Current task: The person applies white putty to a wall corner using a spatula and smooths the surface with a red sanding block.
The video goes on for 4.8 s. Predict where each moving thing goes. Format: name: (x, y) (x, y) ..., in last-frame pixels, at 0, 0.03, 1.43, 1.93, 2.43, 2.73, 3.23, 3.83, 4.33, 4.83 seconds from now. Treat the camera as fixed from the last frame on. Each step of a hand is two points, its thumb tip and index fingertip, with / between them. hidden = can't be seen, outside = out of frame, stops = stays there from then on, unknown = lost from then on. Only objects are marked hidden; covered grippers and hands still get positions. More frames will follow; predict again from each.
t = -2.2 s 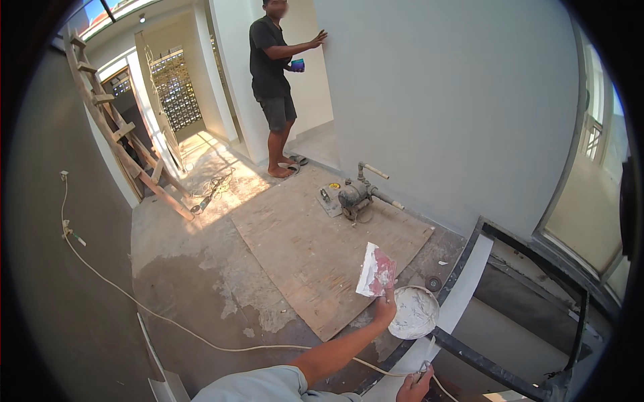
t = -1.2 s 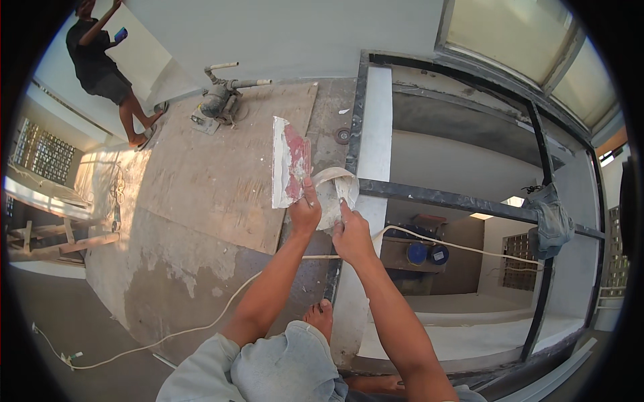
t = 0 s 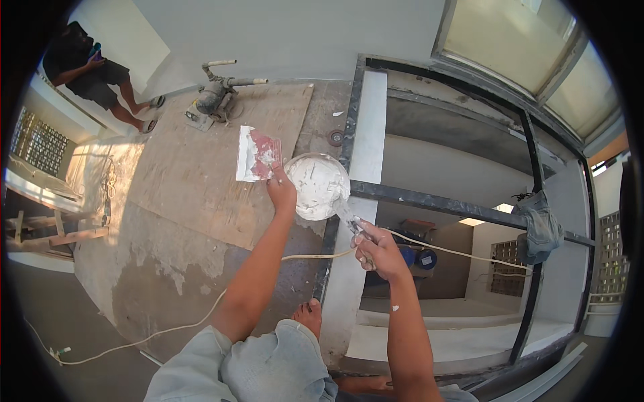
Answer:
red plastic putty scraper: (260, 155) (266, 152) (300, 197) (309, 220) (309, 215) (291, 207) (294, 189) (313, 195) (438, 256) (386, 286)
metal spatula with yellow-green handle: (351, 221) (362, 222) (368, 212) (357, 227) (362, 227) (362, 231) (369, 210) (354, 206) stops
left hand: (282, 161)/(279, 162) (286, 157)/(287, 164) (271, 199)/(285, 171) (285, 213)/(305, 174) (281, 207)/(300, 171) (265, 204)/(285, 172) (269, 195)/(279, 179) (303, 207)/(306, 194) (348, 265)/(351, 255) (340, 240)/(359, 232)
right hand: (353, 238)/(347, 223) (363, 239)/(357, 223) (376, 234)/(371, 216) (364, 237)/(358, 219) (377, 244)/(368, 232) (376, 244)/(367, 226) (362, 225)/(369, 203) (352, 233)/(365, 206) (431, 266)/(438, 252) (382, 292)/(385, 282)

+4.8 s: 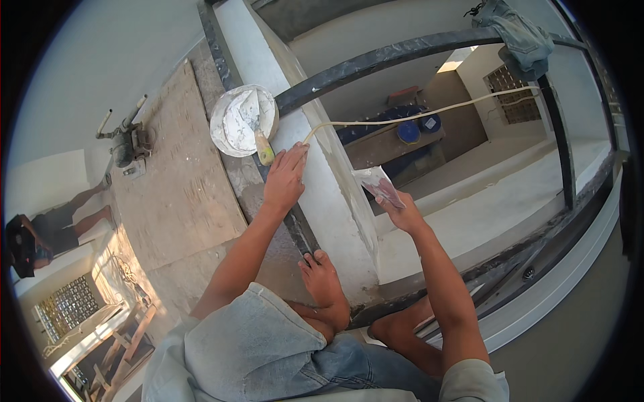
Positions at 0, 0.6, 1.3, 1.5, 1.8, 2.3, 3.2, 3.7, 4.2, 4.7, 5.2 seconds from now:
red plastic putty scraper: (379, 186) (389, 187) (383, 198) (383, 160) (406, 178) (374, 212) (363, 208) (352, 191) (348, 193) (356, 190) (346, 194)
left hand: (296, 172)/(307, 151) (311, 182)/(321, 167) (346, 192)/(349, 179) (350, 181)/(348, 172) (339, 193)/(342, 176) (301, 169)/(306, 154) (297, 173)/(304, 161) stops
right hand: (378, 195)/(377, 182) (397, 190)/(396, 168) (418, 181)/(384, 163) (407, 185)/(390, 148) (410, 177)/(400, 161) (369, 204)/(367, 197) (358, 207)/(375, 199) (349, 184)/(353, 181) (344, 186)/(349, 183) (355, 182)/(364, 178) (342, 188)/(346, 183)

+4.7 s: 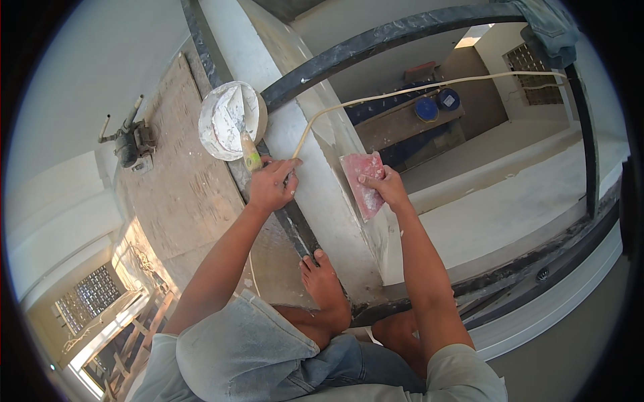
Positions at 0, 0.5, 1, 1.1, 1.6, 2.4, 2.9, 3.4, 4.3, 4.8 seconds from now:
red plastic putty scraper: (363, 183) (353, 187) (355, 180) (353, 181) (376, 178) (373, 180) (374, 165) (337, 155) (357, 155) (393, 163)
left hand: (293, 172)/(300, 161) (294, 172)/(300, 162) (282, 149)/(289, 138) (282, 141)/(288, 131) (283, 138)/(287, 129) (285, 139)/(288, 131) (284, 139)/(287, 131) (286, 142)/(290, 134) (285, 143)/(289, 135) (290, 136)/(293, 128)
right hand: (361, 175)/(372, 170) (348, 181)/(354, 175) (354, 173)/(362, 168) (349, 175)/(357, 169) (366, 175)/(383, 169) (364, 176)/(379, 170) (368, 158)/(381, 156) (331, 143)/(333, 147) (355, 148)/(372, 146) (397, 162)/(405, 146)

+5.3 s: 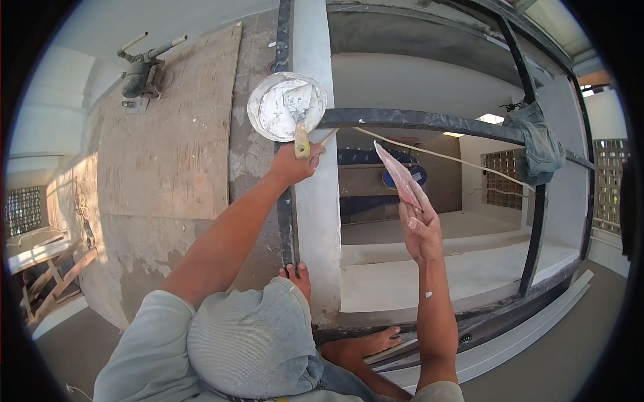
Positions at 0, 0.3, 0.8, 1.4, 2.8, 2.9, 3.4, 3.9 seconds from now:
red plastic putty scraper: (399, 179) (389, 189) (398, 193) (339, 212) (397, 186) (386, 183) (354, 166) (342, 165)
right hand: (411, 209)/(417, 182) (404, 204)/(385, 211) (401, 210)/(399, 210) (332, 229)/(339, 206) (392, 200)/(395, 190) (384, 196)/(387, 185) (354, 170)/(355, 163) (342, 168)/(341, 156)

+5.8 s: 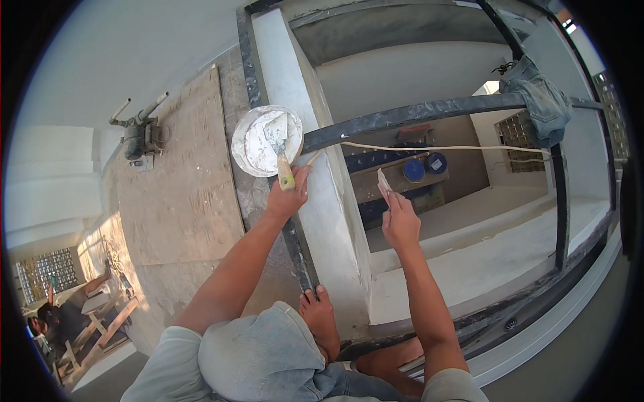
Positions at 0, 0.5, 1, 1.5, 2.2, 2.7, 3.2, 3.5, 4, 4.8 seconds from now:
red plastic putty scraper: (384, 187) (351, 184) (336, 206) (350, 174) (353, 172) (343, 204) (348, 260) (355, 230) (402, 188) (349, 175)
left hand: (305, 177)/(310, 166) (309, 177)/(313, 167) (310, 175)/(314, 167) (309, 174)/(312, 167) (311, 174)/(314, 168) (311, 176)/(314, 168) (309, 178)/(311, 170) (321, 167)/(321, 174) (309, 178)/(312, 170) (303, 180)/(308, 172)
right hand: (388, 212)/(391, 193) (340, 197)/(343, 176) (327, 221)/(325, 202) (339, 193)/(336, 171) (342, 193)/(335, 173) (336, 224)/(327, 204) (346, 276)/(335, 260) (361, 250)/(347, 233) (416, 202)/(411, 184) (347, 178)/(345, 164)

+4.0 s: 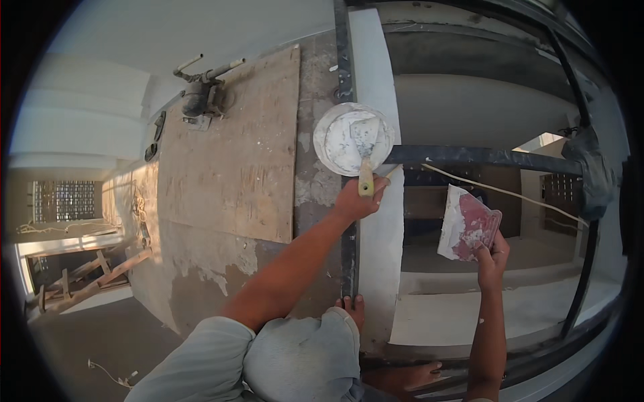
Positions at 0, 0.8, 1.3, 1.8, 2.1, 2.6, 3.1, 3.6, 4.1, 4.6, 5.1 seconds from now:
red plastic putty scraper: (468, 225) (415, 195) (402, 189) (403, 258) (412, 220) (407, 189) (405, 254) (422, 264) (400, 308) (435, 290) (407, 293)
right hand: (477, 242)/(476, 224) (413, 197)/(415, 183) (409, 205)/(406, 177) (412, 266)/(406, 246) (419, 232)/(417, 211) (416, 199)/(408, 179) (407, 264)/(405, 244) (422, 269)/(421, 251) (405, 316)/(402, 301) (437, 305)/(435, 294) (405, 298)/(413, 282)

